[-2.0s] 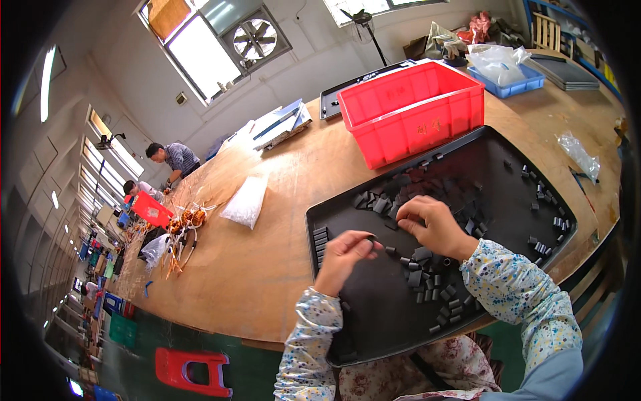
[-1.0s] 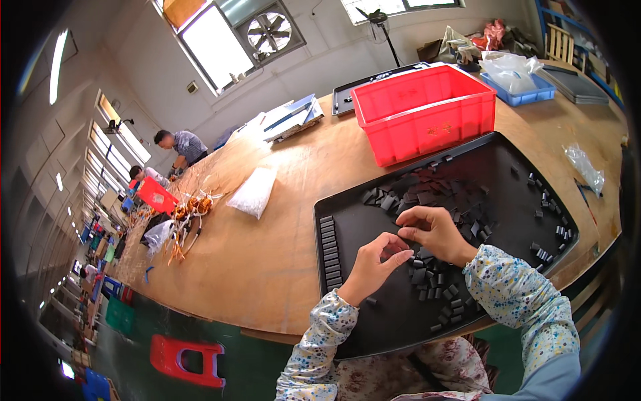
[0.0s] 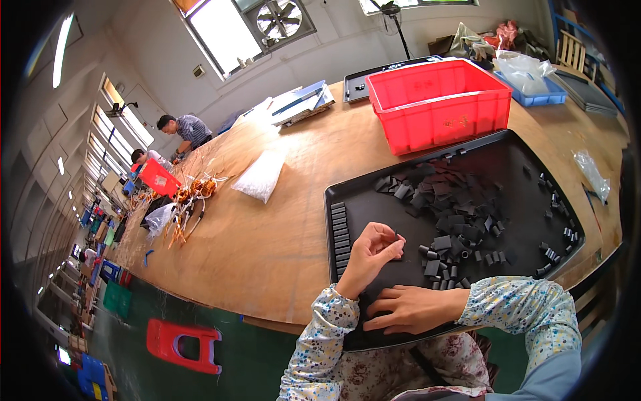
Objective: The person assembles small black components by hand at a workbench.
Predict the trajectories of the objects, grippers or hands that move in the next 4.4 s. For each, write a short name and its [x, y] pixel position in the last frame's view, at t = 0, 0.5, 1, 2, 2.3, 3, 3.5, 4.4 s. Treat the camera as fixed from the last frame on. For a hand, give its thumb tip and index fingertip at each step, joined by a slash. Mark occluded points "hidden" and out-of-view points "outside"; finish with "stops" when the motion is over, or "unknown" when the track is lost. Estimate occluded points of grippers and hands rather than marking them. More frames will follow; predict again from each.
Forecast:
black rubber sleeve: [399, 239] [404, 248] [406, 253] [340, 197] stops
left hand: [398, 244]/[395, 238] [404, 258]/[404, 245] [405, 261]/[406, 254] [335, 201]/[343, 188] [334, 205]/[341, 198] [402, 253]/[398, 246] [401, 254]/[399, 245] [400, 259]/[404, 251]
right hand: [387, 333]/[366, 326] [393, 302]/[382, 298] [407, 239]/[410, 237] [401, 277]/[390, 258] [403, 280]/[394, 266] [417, 246]/[418, 236] [419, 260]/[416, 250] [412, 257]/[406, 250]

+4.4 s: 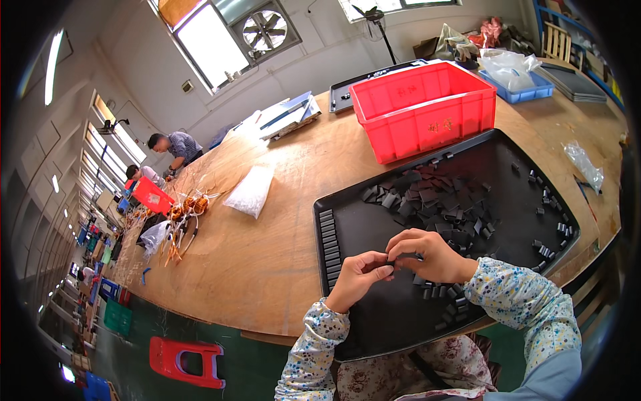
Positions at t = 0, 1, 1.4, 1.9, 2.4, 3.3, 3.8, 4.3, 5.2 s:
black rubber sleeve: [391, 264] [327, 213] stops
black rubber sleeve: hidden hidden hidden hidden [408, 223] [381, 272] [386, 271] [387, 274] hidden
left hand: [389, 268]/[393, 259] [320, 216]/[330, 209] [359, 287]/[356, 277] [385, 291]/[389, 279] [398, 278]/[399, 262] [382, 276]/[382, 267] [387, 281]/[390, 273] [385, 281]/[389, 273] [388, 348]/[385, 340]
right hand: [400, 266]/[394, 259] [411, 241]/[410, 227] [412, 236]/[407, 217] [417, 232]/[409, 212] [418, 227]/[413, 222] [403, 266]/[397, 260] [392, 269]/[394, 264] [394, 273]/[391, 267] [413, 284]/[405, 275]

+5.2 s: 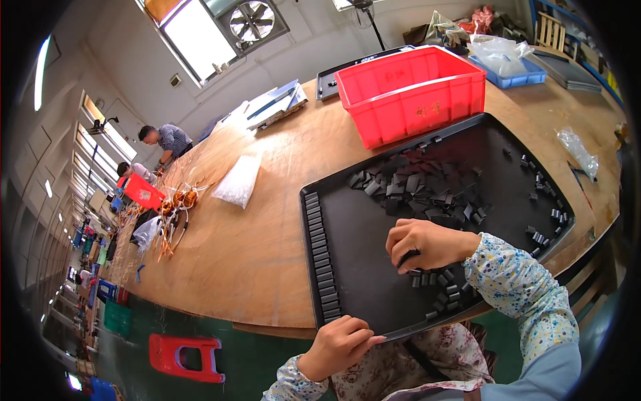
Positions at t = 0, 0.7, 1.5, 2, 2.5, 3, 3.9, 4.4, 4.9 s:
black rubber sleeve: [408, 257] [366, 282] [371, 281] [372, 281] hidden hidden hidden hidden hidden
black rubber sleeve: hidden hidden hidden hidden hidden [407, 249] [378, 276] stops
left hand: [379, 338]/[376, 329] [370, 293]/[362, 293] [375, 290]/[372, 277] [375, 290]/[377, 278] [374, 333]/[370, 329] [373, 307]/[371, 296] [385, 282]/[378, 275] stops
right hand: [402, 272]/[394, 262] [410, 263]/[407, 250] [378, 270]/[378, 267] [383, 279]/[378, 274] [406, 269]/[398, 255] [408, 257]/[400, 248] [410, 284]/[413, 273] [411, 275]/[410, 259] [390, 264]/[392, 256]

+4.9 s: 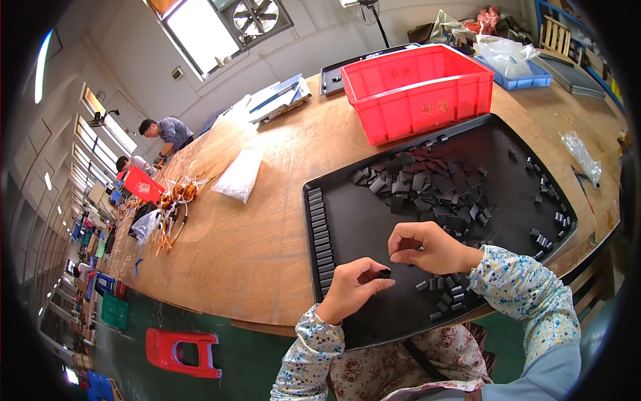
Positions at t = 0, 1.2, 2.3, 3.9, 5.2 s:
black rubber sleeve: hidden [408, 261] [380, 277] hidden hidden
left hand: [390, 282]/[384, 272] [380, 305]/[374, 297] [384, 283]/[383, 276] [377, 302]/[372, 294] [376, 254]/[376, 245]
right hand: [395, 262]/[397, 255] [407, 263]/[405, 250] [404, 260]/[404, 255] [411, 253]/[408, 248] [417, 240]/[413, 233]

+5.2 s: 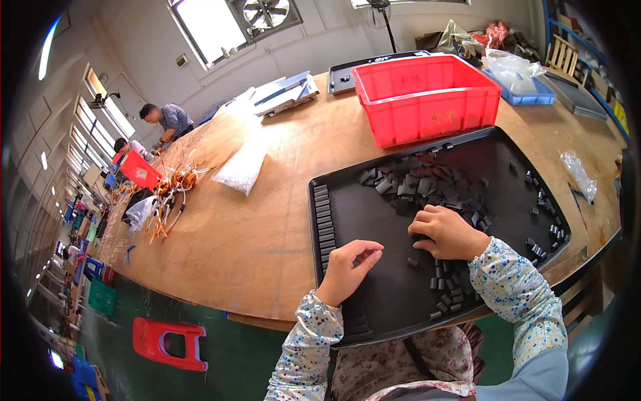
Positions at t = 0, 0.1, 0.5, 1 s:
black rubber sleeve: [417, 238] [418, 237] [413, 236] [390, 255]
left hand: [379, 253]/[380, 245] [382, 257]/[383, 248] [387, 260]/[387, 248] [385, 261]/[383, 258]
right hand: [419, 242]/[416, 235] [419, 244]/[415, 237] [408, 244]/[404, 238] [391, 258]/[401, 249]

